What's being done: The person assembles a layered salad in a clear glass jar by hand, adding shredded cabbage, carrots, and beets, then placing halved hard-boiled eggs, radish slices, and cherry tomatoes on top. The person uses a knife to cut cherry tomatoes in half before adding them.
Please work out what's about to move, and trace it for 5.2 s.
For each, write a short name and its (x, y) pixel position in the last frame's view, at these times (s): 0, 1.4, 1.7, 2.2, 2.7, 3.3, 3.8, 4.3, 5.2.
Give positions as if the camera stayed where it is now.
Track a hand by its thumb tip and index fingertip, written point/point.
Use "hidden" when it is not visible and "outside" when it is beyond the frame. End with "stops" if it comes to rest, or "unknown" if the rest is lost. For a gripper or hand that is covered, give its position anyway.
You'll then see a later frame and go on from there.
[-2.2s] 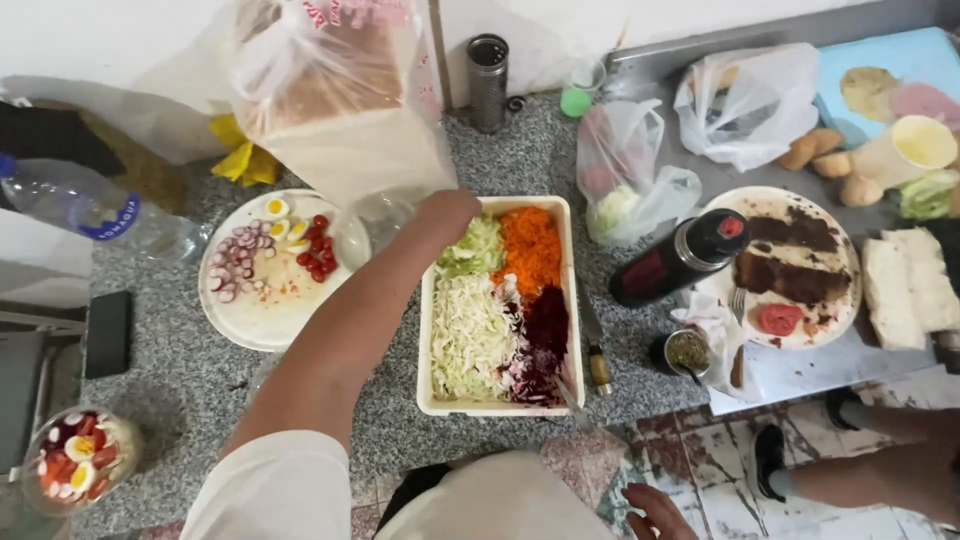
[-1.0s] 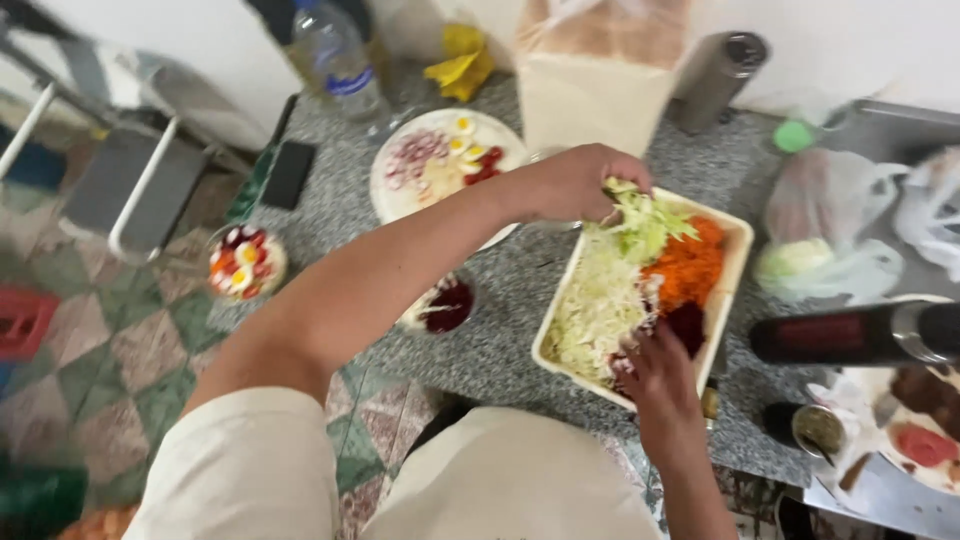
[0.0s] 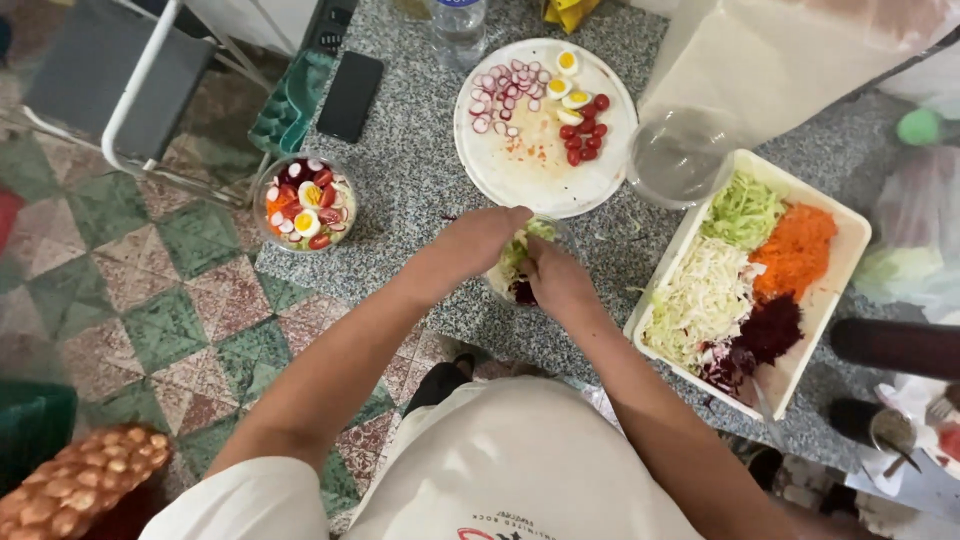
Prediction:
handful of shredded green lettuce: (526, 243) (503, 235) (506, 237) (524, 261) (542, 256) (523, 258) (525, 245) (534, 242) (536, 238)
left hand: (505, 245)/(533, 216) (545, 242)/(537, 255) (561, 254)/(555, 260) (509, 248)/(526, 253) (525, 245)/(530, 251) (519, 252)/(522, 249) (509, 239)/(531, 222) (516, 247)/(511, 250) (517, 252)/(519, 248)
right hand: (523, 263)/(528, 239) (592, 251)/(592, 237) (593, 250)/(588, 235) (595, 251)/(594, 239) (593, 255)/(593, 235) (589, 254)/(594, 235) (588, 266)/(592, 247) (553, 273)/(558, 272) (559, 309)/(554, 298)

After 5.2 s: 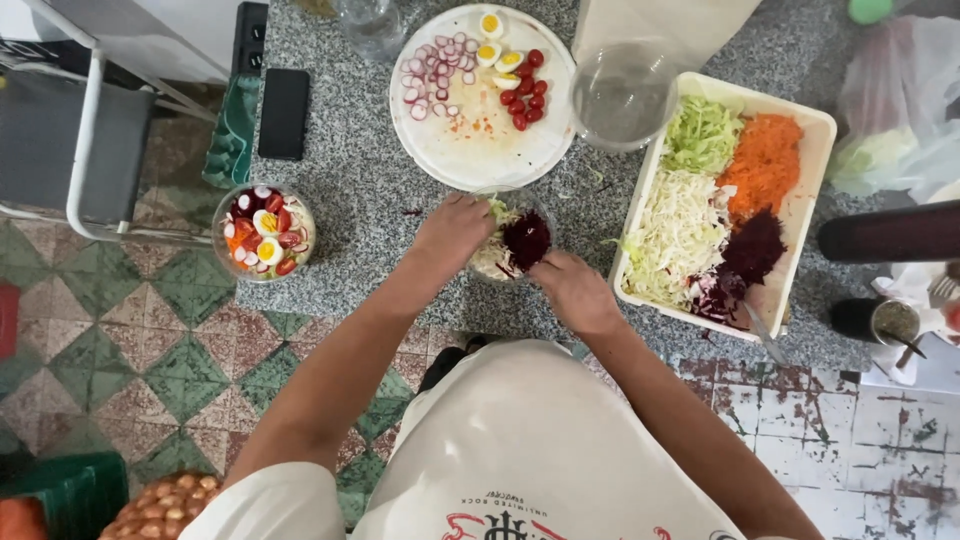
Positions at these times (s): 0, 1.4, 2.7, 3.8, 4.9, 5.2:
metal spoon: (761, 328) (770, 315) hidden (920, 198) (610, 216) (539, 220)
handful of shredded green lettuce: (498, 214) (484, 233) stops
clump of grated carrot: hidden hidden (768, 183) (863, 149) (512, 212) (516, 210)
left hand: (478, 233)/(479, 229) (654, 258)/(661, 249) (792, 175)/(771, 190) (852, 169)/(893, 134) (505, 225)/(509, 204) (501, 218)/(513, 206)
right hand: (536, 279)/(529, 269) (768, 356)/(776, 345) (778, 241)/(770, 227) (921, 230)/(903, 191) (543, 256)/(532, 236) (536, 232)/(534, 225)

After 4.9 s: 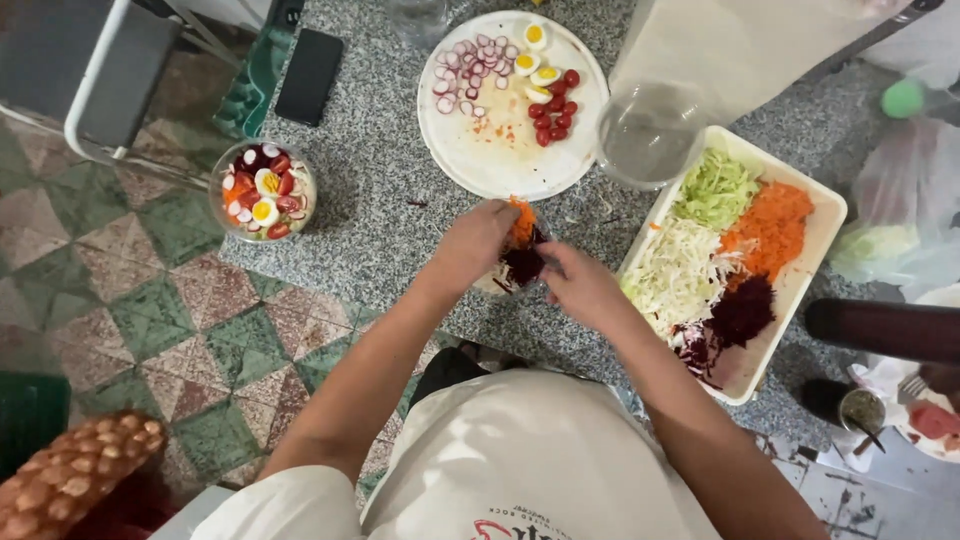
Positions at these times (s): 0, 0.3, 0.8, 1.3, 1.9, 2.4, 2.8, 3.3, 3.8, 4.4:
metal spoon: (617, 251) (549, 240) (572, 243) (639, 281) (814, 271) (818, 279) (800, 277) (811, 294) (836, 295) (869, 297)
clump of grated carrot: hidden hidden hidden hidden hidden hidden hidden hidden (846, 267) (920, 270)
left hand: (511, 236)/(519, 215) (509, 228)/(523, 218) (505, 219)/(508, 226) (511, 234)/(513, 237) (503, 229)/(535, 206) (549, 243)/(566, 229) (655, 259)/(671, 249) (757, 247)/(775, 247) (764, 251)/(767, 253) (850, 257)/(844, 265)
right hand: (544, 275)/(536, 252) (542, 250)/(541, 242) (572, 244)/(566, 243) (657, 310)/(652, 303) (811, 313)/(821, 291) (824, 313)/(819, 292) (812, 310)/(810, 288) (813, 310)/(809, 306) (829, 303)/(805, 298) (898, 328)/(883, 318)

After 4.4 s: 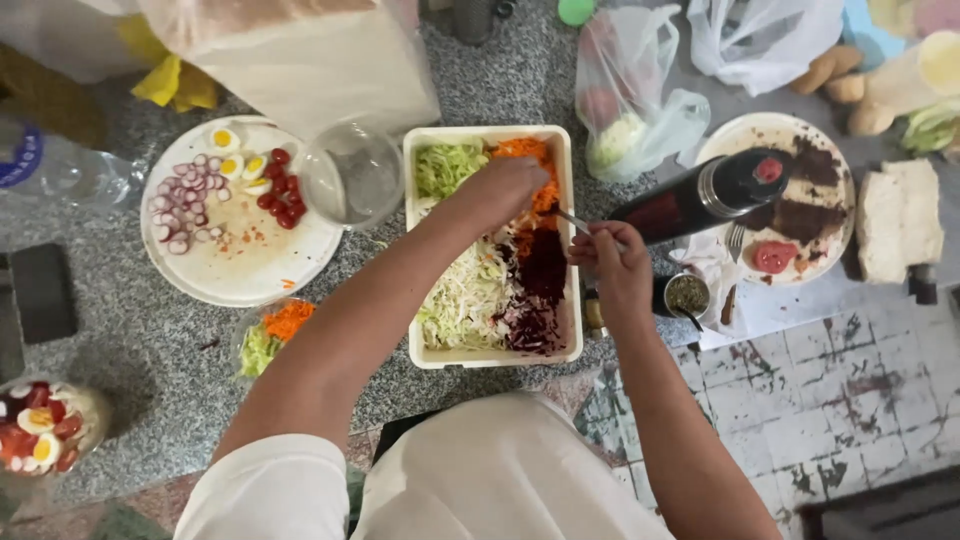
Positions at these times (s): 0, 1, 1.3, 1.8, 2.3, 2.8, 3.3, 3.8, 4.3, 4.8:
metal spoon: (570, 219) (264, 320) (265, 323) (261, 345) (263, 344) (241, 346) (307, 340) (472, 335) (499, 327) (519, 293)
clump of grated carrot: (542, 195) (257, 321) (282, 311) (275, 312) stops
left hand: (533, 195)/(531, 205) (249, 335)/(257, 322) (253, 341)/(256, 328) (253, 345)/(249, 335) (235, 367)/(236, 369) (236, 384)/(247, 380) (235, 350)/(235, 341) (223, 370)/(241, 345) (258, 346)/(266, 325) (257, 387)/(264, 378)
right hand: (605, 234)/(592, 230) (260, 319)/(271, 316) (256, 313)/(274, 313) (255, 346)/(264, 345) (264, 351)/(273, 352) (262, 350)/(264, 344) (336, 346)/(329, 338) (501, 359)/(492, 349) (522, 354)/(519, 345) (553, 324)/(551, 307)

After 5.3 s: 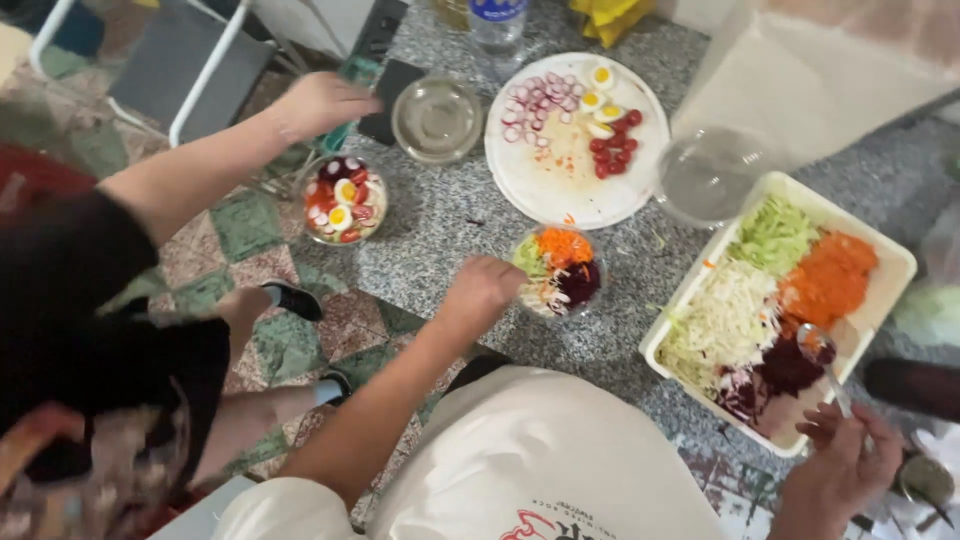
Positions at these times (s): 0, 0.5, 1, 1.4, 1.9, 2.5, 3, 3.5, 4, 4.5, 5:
metal spoon: (833, 381) (828, 393) (862, 403) (866, 334) (881, 326) (880, 329) (886, 325) (888, 334) (842, 325) (614, 258) (614, 260)
spoonful of grated carrot: hidden hidden hidden hidden hidden hidden (815, 288) (820, 292) (786, 282) (565, 240) (566, 242)
left hand: (518, 279)/(523, 282) (520, 260)/(526, 253) (561, 302)/(565, 295) (697, 318)/(716, 312) (709, 321)/(728, 319) (714, 321)/(734, 317) (702, 315)/(723, 314) (672, 314)/(695, 306) (561, 247)/(578, 237) (534, 253)/(548, 241) (570, 259)/(586, 246)
right hand: (847, 422)/(859, 410) (849, 440)/(851, 429) (874, 454)/(884, 438) (849, 356)/(855, 344) (906, 343)/(887, 335) (888, 330)/(878, 329) (891, 323)/(889, 325) (903, 354)/(899, 346) (873, 353)/(864, 343) (640, 274)/(630, 261) (633, 269)/(622, 258)

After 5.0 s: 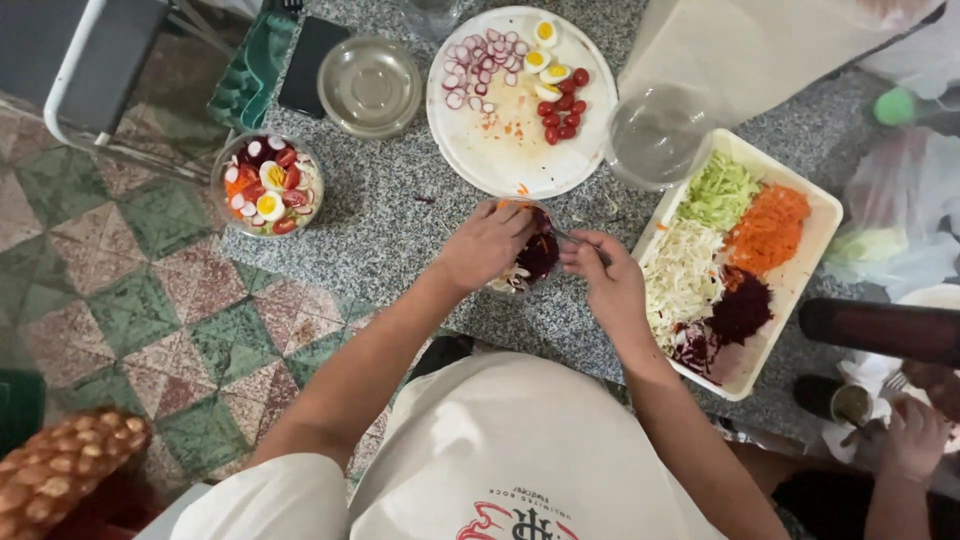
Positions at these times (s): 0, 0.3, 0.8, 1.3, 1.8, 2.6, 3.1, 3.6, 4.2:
metal spoon: (567, 239) (593, 252) (644, 295) (726, 385) (722, 379) (722, 379) (722, 379) (722, 379) hidden
left hand: (523, 239)/(538, 224) (496, 226)/(511, 218) (510, 244)/(508, 237) (511, 254)/(524, 248) (537, 266)/(550, 258) (420, 213)/(423, 193) (455, 265)/(464, 255) (436, 271)/(474, 262) (502, 284)/(498, 290)
right hand: (587, 247)/(575, 235) (616, 267)/(607, 253) (666, 314)/(661, 301) (756, 398)/(757, 391) (757, 411)/(775, 408) (562, 254)/(575, 201) (873, 387)/(886, 380) (816, 475)/(806, 466) (727, 452)/(731, 442)

